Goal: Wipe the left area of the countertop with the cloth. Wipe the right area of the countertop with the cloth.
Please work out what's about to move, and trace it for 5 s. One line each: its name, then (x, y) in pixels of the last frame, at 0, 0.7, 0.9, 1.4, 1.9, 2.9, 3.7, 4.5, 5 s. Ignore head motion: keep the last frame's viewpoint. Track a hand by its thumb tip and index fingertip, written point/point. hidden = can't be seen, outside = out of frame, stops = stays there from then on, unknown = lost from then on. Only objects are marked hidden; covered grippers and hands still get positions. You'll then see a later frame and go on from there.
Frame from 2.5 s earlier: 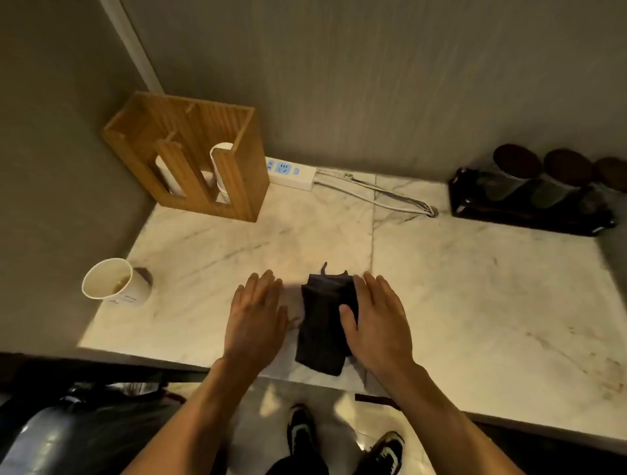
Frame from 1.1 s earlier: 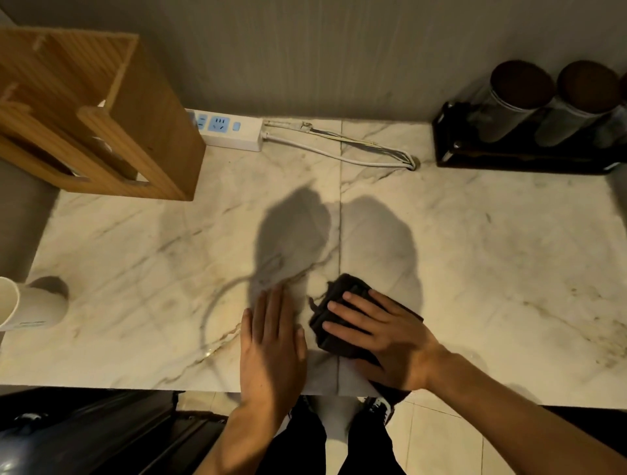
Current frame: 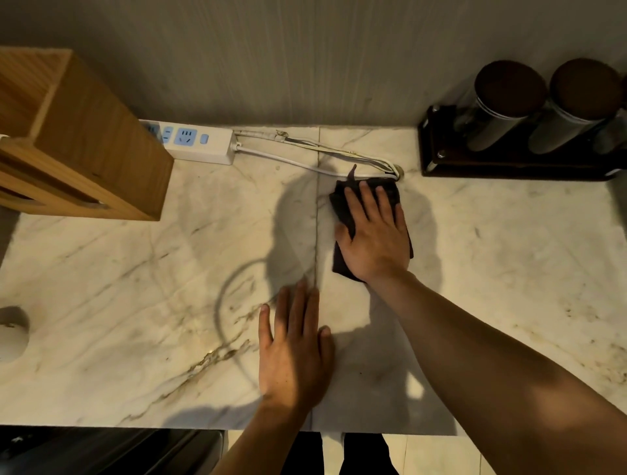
dark cloth: (370, 229) (407, 278) (410, 308) (409, 368) (426, 400) (444, 331) (455, 234) (479, 303) (489, 371)
left hand: (322, 327)/(309, 290) (322, 329)/(311, 294) (323, 330)/(310, 295) (324, 329)/(309, 292) (332, 331)/(316, 294) (350, 320)/(321, 286) (351, 320)/(322, 285) (352, 321)/(324, 287) (355, 318)/(326, 283)
right hand: (343, 220)/(355, 187) (388, 255)/(422, 237) (388, 286)/(423, 266) (383, 348)/(417, 321) (388, 386)/(407, 342) (423, 347)/(404, 301) (423, 230)/(431, 194) (458, 279)/(494, 261) (464, 345)/(500, 322)

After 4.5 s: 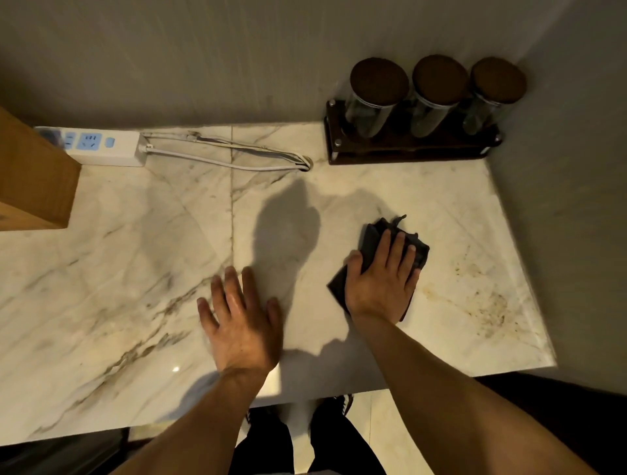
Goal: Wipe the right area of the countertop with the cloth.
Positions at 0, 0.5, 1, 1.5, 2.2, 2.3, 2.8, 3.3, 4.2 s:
dark cloth: (380, 271) (388, 327) (404, 354) (423, 340) (411, 263) (410, 256) (419, 209) (431, 212) (441, 317)
left hand: (270, 302)/(243, 274) (271, 299)/(243, 270) (317, 312)/(297, 277) (347, 300)/(323, 267) (345, 300)/(319, 270) (345, 300)/(320, 270) (344, 300)/(319, 270) (345, 300)/(319, 269) (348, 299)/(323, 264)
right hand: (362, 252)/(392, 233) (368, 310)/(399, 286) (374, 345)/(391, 305) (399, 351)/(388, 306) (391, 272)/(381, 235) (389, 262)/(382, 225) (393, 202)/(401, 172) (419, 195)/(444, 180) (420, 299)/(446, 273)

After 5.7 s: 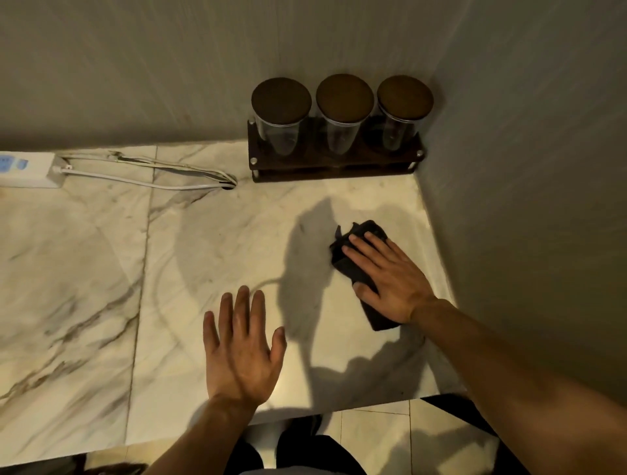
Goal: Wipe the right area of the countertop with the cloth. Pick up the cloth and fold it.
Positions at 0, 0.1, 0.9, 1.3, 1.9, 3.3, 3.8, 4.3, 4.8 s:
dark cloth: (374, 274) (374, 257) (388, 222) (396, 252) (413, 317) outside outside (107, 407) (67, 385)
left hand: (277, 331)/(253, 300) (277, 331)/(253, 300) (278, 326)/(254, 298) (278, 332)/(254, 299) (277, 327)/(255, 293) (244, 392)/(256, 380) (156, 439)/(150, 449) (55, 409)/(77, 381) (32, 415)/(40, 403)
right hand: (355, 278)/(347, 241) (354, 261)/(350, 226) (374, 205)/(397, 187) (387, 234)/(413, 217) (409, 303)/(435, 286) outside (214, 459)/outside (145, 410)/(138, 377) (102, 340)/(75, 333)

